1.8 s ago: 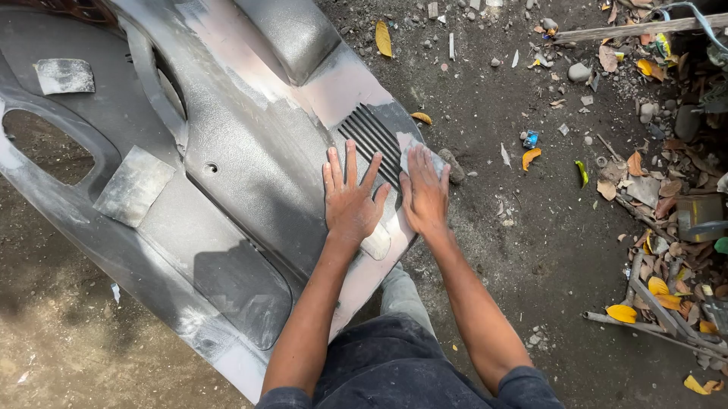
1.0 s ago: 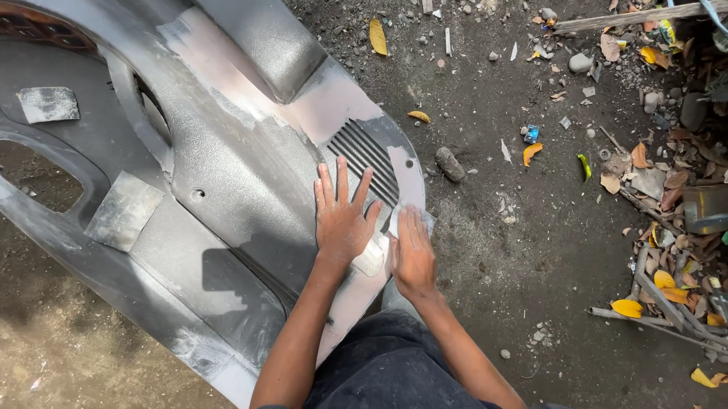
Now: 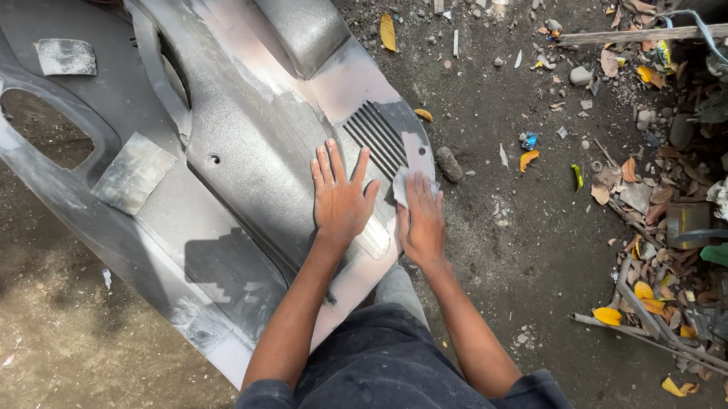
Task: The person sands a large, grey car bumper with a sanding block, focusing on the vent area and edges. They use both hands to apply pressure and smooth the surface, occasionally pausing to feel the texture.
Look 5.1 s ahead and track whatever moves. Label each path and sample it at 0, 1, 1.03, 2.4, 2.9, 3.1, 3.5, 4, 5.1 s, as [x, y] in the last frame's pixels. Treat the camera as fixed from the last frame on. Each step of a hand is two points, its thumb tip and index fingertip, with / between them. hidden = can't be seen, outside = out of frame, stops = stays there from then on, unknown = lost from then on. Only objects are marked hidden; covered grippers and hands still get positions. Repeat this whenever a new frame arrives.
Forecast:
small grey piece of sandpaper: [414, 187] [406, 138] [408, 140] [417, 166] [411, 183] [411, 187] [413, 208] [405, 142] [424, 212]
right hand: [400, 207]/[409, 176] [394, 156]/[404, 128] [396, 172]/[406, 143] [408, 186]/[423, 154] [401, 200]/[420, 168] [400, 207]/[418, 174] [400, 224]/[418, 195] [392, 159]/[404, 130] [414, 194]/[421, 189]

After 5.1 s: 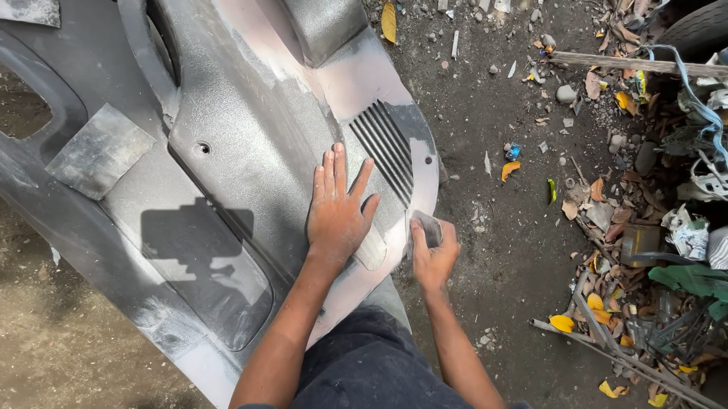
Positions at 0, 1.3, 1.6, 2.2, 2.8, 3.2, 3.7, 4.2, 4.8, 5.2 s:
small grey piece of sandpaper: [427, 228] [426, 159] [424, 145] [423, 198] [455, 131] [415, 156] [439, 150] [433, 181] [420, 167] [405, 154]
left hand: [378, 197]/[367, 157] [381, 201]/[365, 160] [380, 201]/[366, 160] [377, 196]/[363, 155] [377, 203]/[366, 163] [379, 204]/[369, 165] [376, 204]/[366, 167] [378, 208]/[368, 170] [378, 202]/[365, 164] [365, 187]/[351, 154]
right hand: [418, 210]/[425, 205] [420, 162]/[428, 164] [418, 154]/[427, 161] [414, 195]/[425, 196] [446, 128]/[454, 120] [404, 175]/[413, 144] [440, 147]/[439, 132] [428, 201]/[426, 167] [407, 187]/[416, 162] [395, 165]/[407, 134]

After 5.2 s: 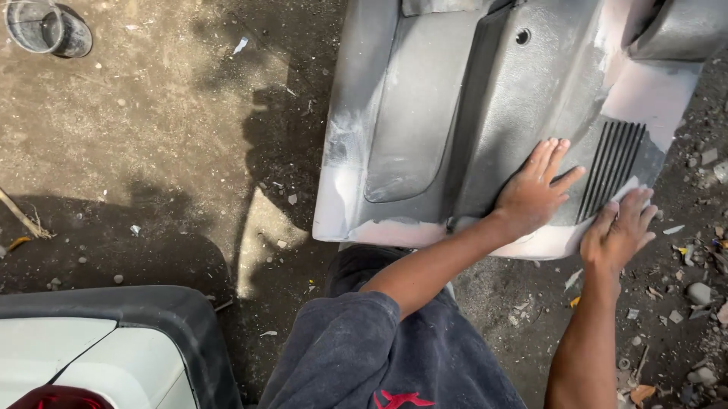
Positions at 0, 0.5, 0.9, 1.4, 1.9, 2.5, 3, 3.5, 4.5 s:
small grey piece of sandpaper: [626, 201] [560, 230] [539, 252] [601, 193] [550, 238] [599, 208] [635, 238] [608, 205] [627, 160]
left hand: [567, 199]/[582, 164] [547, 200]/[555, 156] [549, 207]/[558, 161] [549, 201]/[560, 157] [548, 196]/[558, 154] [549, 204]/[560, 162] [552, 205]/[567, 163] [552, 199]/[563, 157] [595, 136]/[582, 132]
right hand: [614, 202]/[637, 186] [540, 235]/[565, 217] [527, 246]/[552, 227] [571, 199]/[596, 179] [536, 224]/[564, 206] [572, 212]/[593, 192] [679, 247]/[666, 227] [615, 199]/[622, 189] [620, 157]/[617, 144]

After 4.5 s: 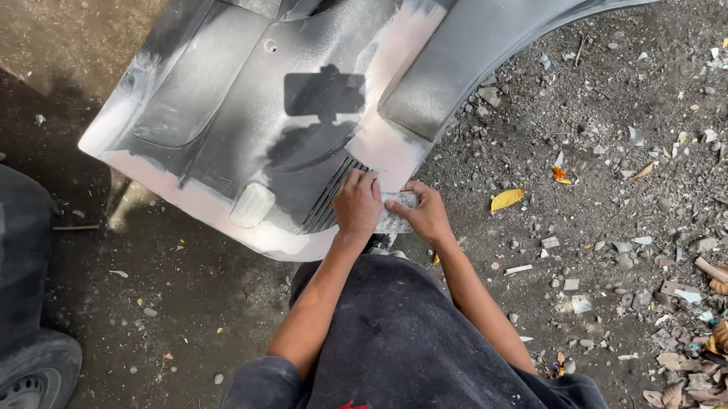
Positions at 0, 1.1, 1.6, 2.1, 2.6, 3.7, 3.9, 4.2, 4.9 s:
left hand: [378, 180]/[373, 175] [376, 178]/[371, 177] [373, 171]/[373, 171] [372, 177]/[370, 176] [370, 177]/[369, 177] [361, 174]/[361, 174] [366, 170]/[365, 169] [359, 164]/[357, 173] [373, 166]/[373, 170]

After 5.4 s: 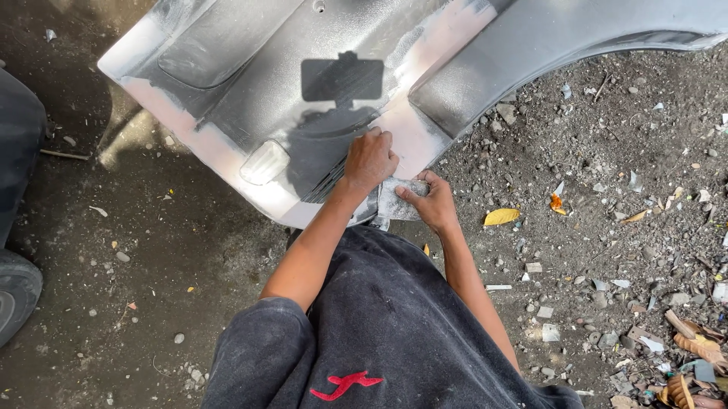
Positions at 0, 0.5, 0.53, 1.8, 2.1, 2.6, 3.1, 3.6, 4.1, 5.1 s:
small grey piece of sandpaper: [402, 199] [410, 196] [413, 199] [408, 186] [341, 190] [347, 184] [388, 172] [376, 176] [364, 175] [420, 155]
left hand: [388, 151]/[385, 148] [376, 141]/[379, 123] [377, 138]/[381, 120] [386, 138]/[413, 107] [381, 133]/[408, 99] [378, 134]/[405, 98] [372, 136]/[402, 104] [374, 133]/[405, 103] stops
right hand: [397, 191]/[408, 185] [408, 187]/[420, 179] [414, 191]/[426, 184] [406, 175]/[409, 192] [342, 183]/[352, 193] [348, 171]/[358, 188] [392, 161]/[398, 179] [378, 163]/[387, 181] [367, 165]/[372, 180] [429, 151]/[438, 155]

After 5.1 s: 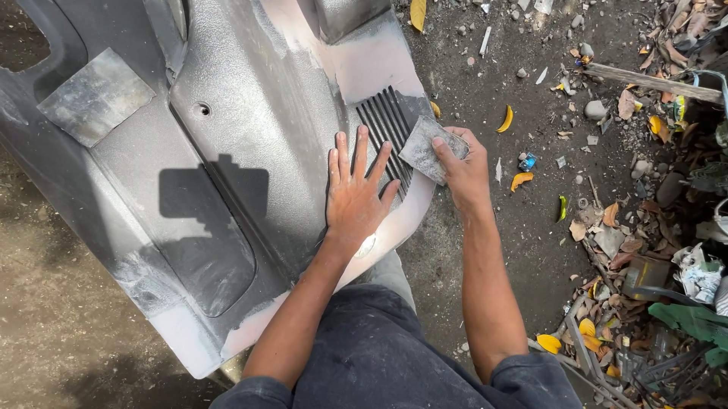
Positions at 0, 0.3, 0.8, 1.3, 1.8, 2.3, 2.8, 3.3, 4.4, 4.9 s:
small grey piece of sandpaper: [432, 150] [436, 168] [417, 198] [426, 173] [410, 201] [427, 147] [404, 221] [420, 165] [414, 164] [406, 196]
left hand: [397, 184]/[386, 141] [398, 187]/[386, 146] [397, 187]/[385, 149] [397, 188]/[386, 149] [388, 180]/[383, 144] [389, 184]/[384, 147] [385, 188]/[379, 150] [390, 207]/[385, 169] [381, 192]/[377, 157] [384, 187]/[381, 151]
right hand: [436, 141]/[438, 133] [445, 177]/[454, 160] [415, 209]/[442, 180] [424, 189]/[423, 170] [395, 217]/[405, 192] [410, 172]/[419, 150] [391, 238]/[401, 215] [409, 183]/[417, 160] [400, 183]/[409, 156] [398, 212]/[407, 188]

